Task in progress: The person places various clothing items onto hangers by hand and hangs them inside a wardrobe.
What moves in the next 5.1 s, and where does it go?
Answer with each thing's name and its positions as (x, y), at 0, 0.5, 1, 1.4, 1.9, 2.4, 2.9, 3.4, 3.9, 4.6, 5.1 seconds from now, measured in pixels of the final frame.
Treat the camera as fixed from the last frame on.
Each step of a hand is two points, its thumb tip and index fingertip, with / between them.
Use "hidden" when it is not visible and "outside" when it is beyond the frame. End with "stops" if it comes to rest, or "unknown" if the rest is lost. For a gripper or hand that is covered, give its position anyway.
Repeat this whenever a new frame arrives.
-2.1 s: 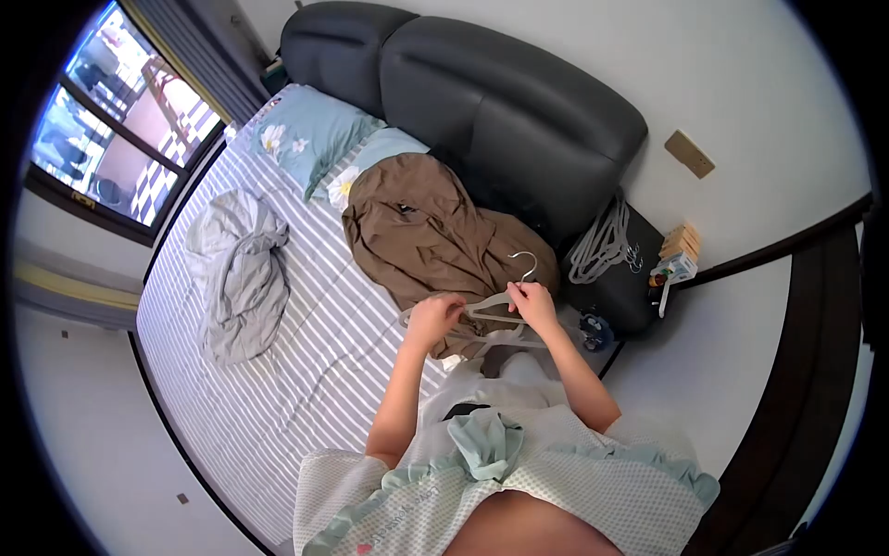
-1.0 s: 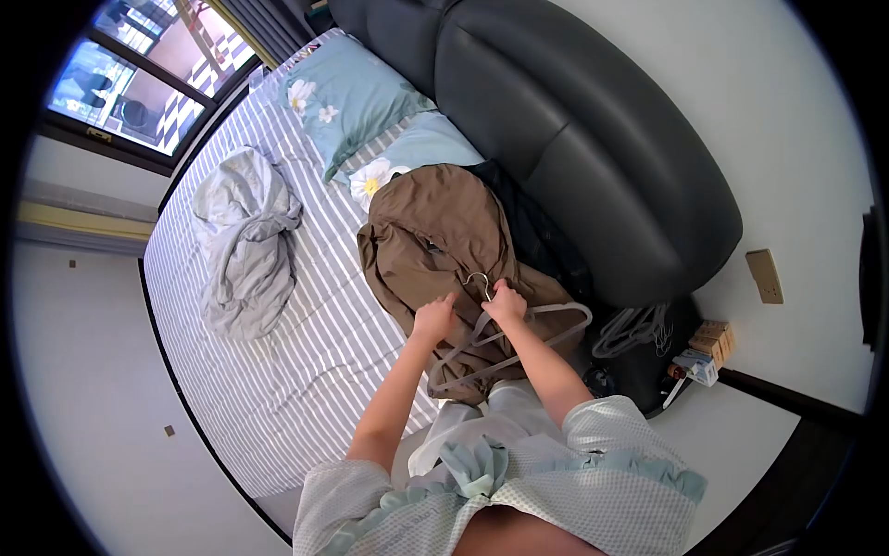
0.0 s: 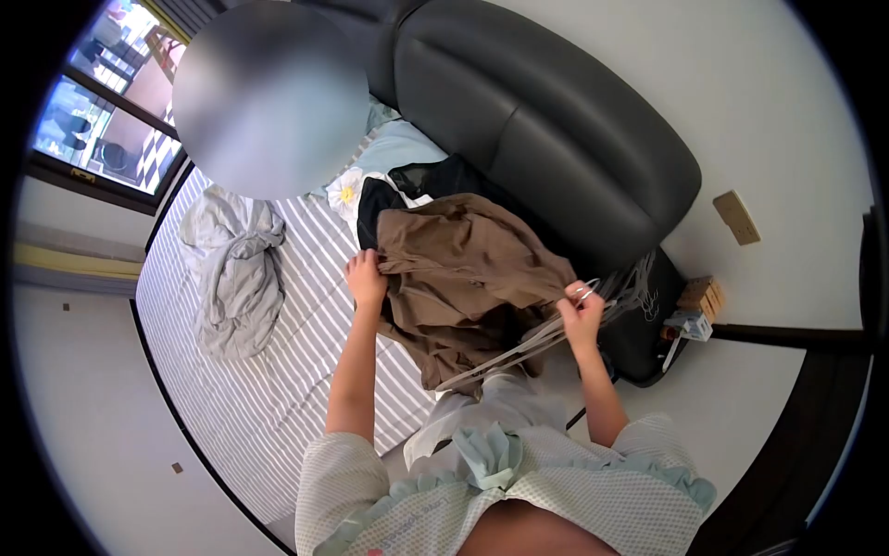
brown hooded jacket: (465, 278) (492, 361) (551, 426) (615, 487) (641, 533) outside outside outside outside outside outside
grey hanger: (535, 341) (571, 394) (591, 434) (623, 473) (637, 532) outside outside outside outside outside outside
left hand: (376, 268)/(374, 259) (413, 288)/(415, 277) (522, 365)/(522, 320) (593, 432)/(639, 432) (620, 538)/(661, 546) (629, 539)/(642, 533) outside/(605, 553) outside/(594, 548) (574, 553)/(583, 547) (561, 541)/(566, 535) (557, 538)/(557, 536)
right hand: (561, 300)/(567, 301) (639, 368)/(637, 377) (648, 440)/(646, 445) (663, 486)/(659, 489) (657, 525)/(657, 527) outside outside outside outside/(592, 549) outside outside

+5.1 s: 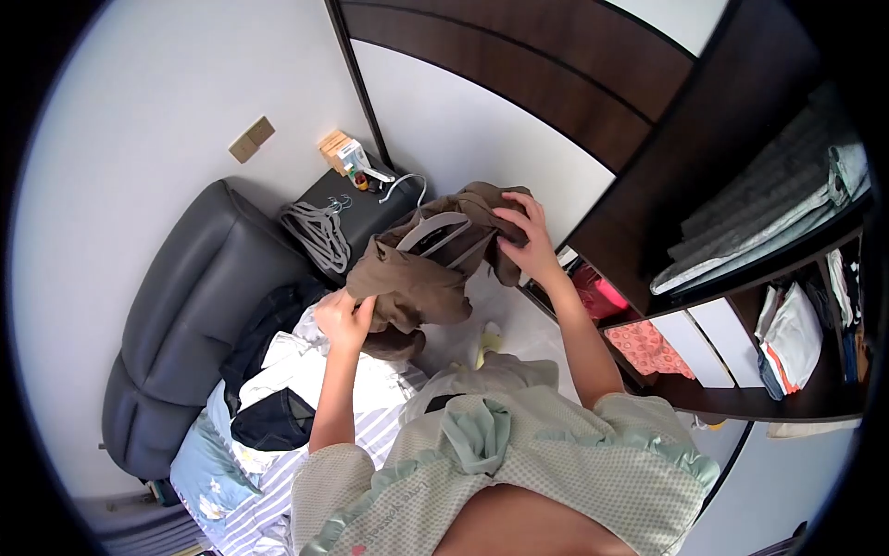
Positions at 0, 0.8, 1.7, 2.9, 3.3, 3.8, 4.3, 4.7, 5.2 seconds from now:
brown hooded jacket: (431, 271) (455, 275) (463, 279) (678, 349) (693, 342) (712, 281) (752, 213) (772, 164) (812, 154)
grey hanger: (438, 234) (453, 224) (490, 236) (738, 294) (760, 278) (793, 198) (822, 127) hidden hidden
left hand: (373, 291)/(360, 294) (404, 278)/(394, 283) (400, 264)/(394, 259) (697, 337)/(700, 299) (717, 325)/(719, 282) (759, 246)/(754, 201) (793, 180)/(799, 131) (831, 203)/(837, 144) unknown
right hand: (505, 236)/(499, 210) (474, 220)/(484, 193) (562, 260)/(576, 252) (749, 392)/(744, 379) (750, 387)/(755, 362) (775, 313)/(782, 282) (806, 234)/(812, 205) (833, 166)/(835, 144) unknown

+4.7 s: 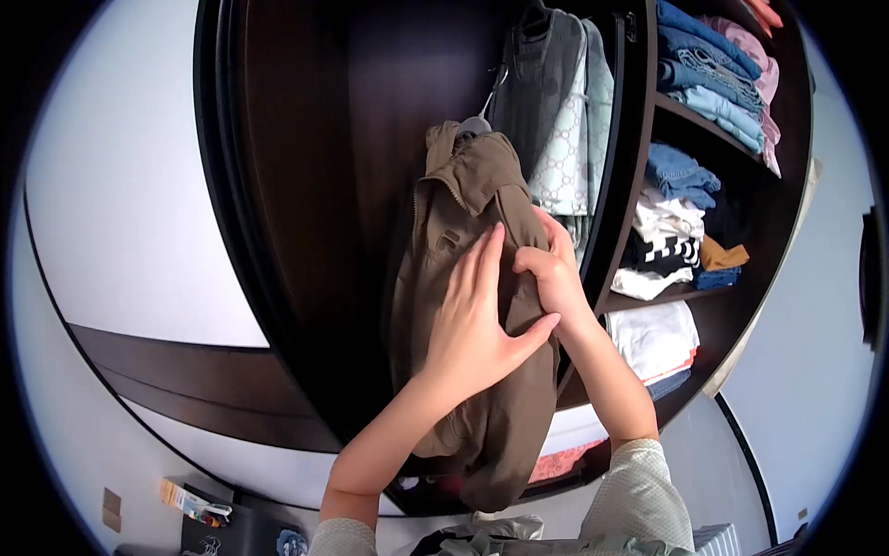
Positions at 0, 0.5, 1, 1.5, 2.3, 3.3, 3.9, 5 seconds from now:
brown hooded jacket: (465, 306) (504, 231) (518, 181) (522, 186) (520, 259) stops
grey hanger: (475, 129) (515, 12) outside outside hidden hidden hidden hidden
left hand: (544, 318)/(497, 228) (547, 155)/(510, 94) (543, 73)/(523, 35) (547, 84)/(545, 55) (562, 245)/(520, 182) (488, 409)/(487, 385) (461, 492)/(454, 475) outside
right hand: (516, 259)/(507, 208) (519, 83)/(520, 63) (522, 23)/(520, 22) (534, 28)/(533, 32) (536, 183)/(550, 138) (533, 405)/(539, 373) (506, 467)/(499, 446) outside

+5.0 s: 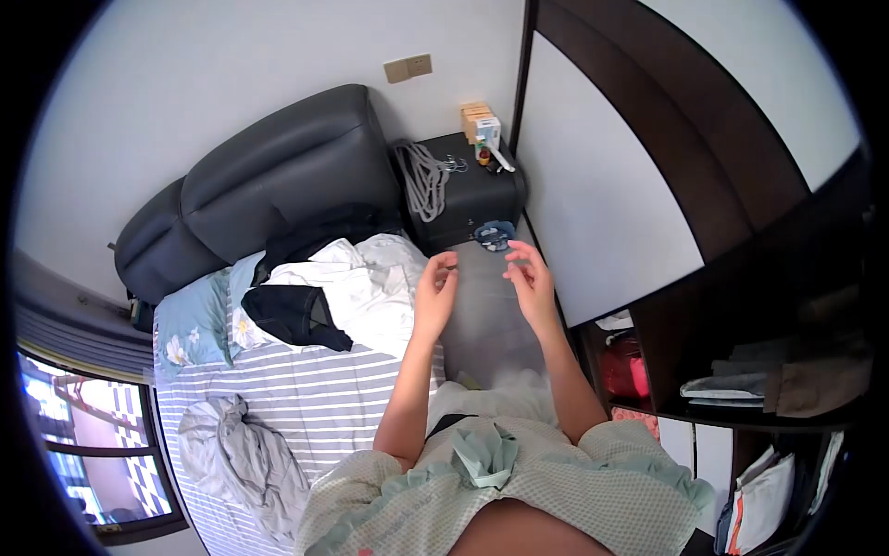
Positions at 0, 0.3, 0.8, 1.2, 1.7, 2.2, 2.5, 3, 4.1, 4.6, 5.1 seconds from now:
grey hanger: hidden hidden hidden hidden (429, 176) (429, 176) (428, 169) (425, 163) (350, 295) (351, 329) (332, 299)
left hand: (455, 273)/(454, 255) (406, 275)/(404, 261) (412, 240)/(413, 233) (427, 200)/(427, 197) (427, 218)/(416, 213) (422, 219)/(413, 214) (420, 202)/(419, 200) (412, 198)/(414, 197) (342, 299)/(325, 282) (335, 360)/(328, 357) (313, 332)/(311, 328)
right hand: (512, 267)/(511, 244) (462, 249)/(458, 231) (447, 205)/(441, 194) (437, 191)/(434, 185) (435, 208)/(439, 202) (432, 208)/(435, 206) (430, 194)/(431, 194) (446, 164)/(444, 166) (354, 282)/(353, 285) (324, 330)/(324, 323) (306, 295)/(307, 291)

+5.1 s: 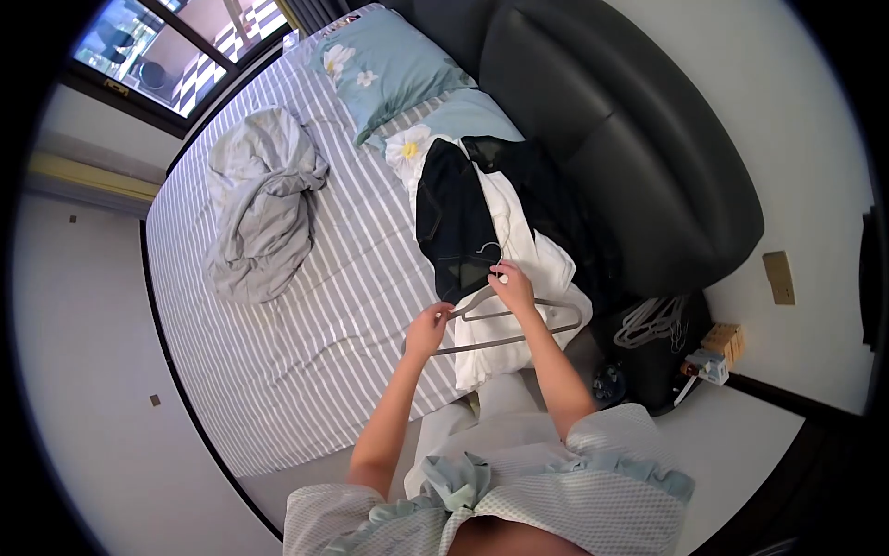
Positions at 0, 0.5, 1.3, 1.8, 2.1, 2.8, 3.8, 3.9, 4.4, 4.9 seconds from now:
grey hanger: (497, 317) (487, 306) (481, 329) (455, 376) (432, 424) (504, 480) (585, 538) (589, 538) (618, 516) (718, 502)
black shorts: (453, 220) (447, 210) (417, 259) (316, 316) (280, 358) (443, 426) (613, 521) (609, 520) (610, 517) (633, 516)
left hand: (445, 317)/(450, 309) (464, 270)/(455, 264) (380, 288)/(387, 259) (230, 359)/(244, 341) (199, 423)/(211, 418) (335, 461)/(355, 466) outside outside (645, 555)/outside outside
right hand: (490, 277)/(495, 268) (473, 281)/(480, 263) (493, 296)/(492, 259) (461, 360)/(451, 339) (423, 401)/(426, 368) (551, 477)/(572, 465) outside/(642, 552) outside/(648, 549) (679, 538)/(663, 534) outside

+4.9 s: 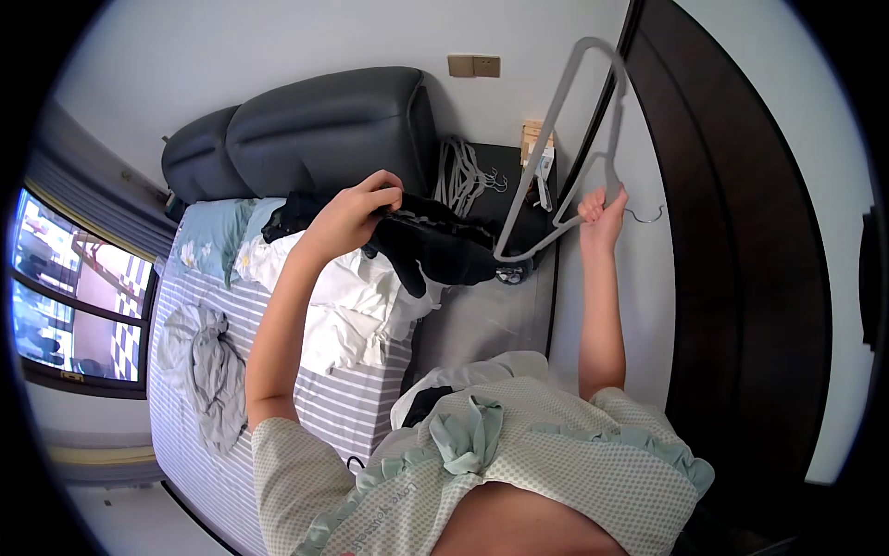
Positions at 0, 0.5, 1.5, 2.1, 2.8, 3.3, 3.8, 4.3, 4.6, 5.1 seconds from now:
grey hanger: (576, 167) (500, 187) (413, 228) (376, 244) (333, 268) (319, 284) (336, 265) (325, 258) (323, 223) (304, 258)
black shorts: (431, 247) (425, 270) (340, 325) (336, 316) (337, 313) (327, 343) (327, 328) (339, 321) (334, 306) (344, 316)
left hand: (381, 219)/(386, 208) (383, 223)/(379, 200) (290, 343)/(268, 333) (272, 321)/(254, 309) (292, 302)/(294, 283) (286, 292)/(288, 277) (273, 283)/(276, 271) (261, 290)/(263, 278) (251, 283)/(257, 281) (245, 295)/(250, 288)
right hand: (621, 181)/(602, 201) (558, 193)/(532, 207) (437, 162)/(449, 202) (374, 200)/(416, 233) (320, 232)/(349, 249) (321, 250)/(335, 255) (445, 302)/(451, 295) (453, 259)/(477, 222) (474, 271)/(500, 256) (544, 256)/(541, 258)

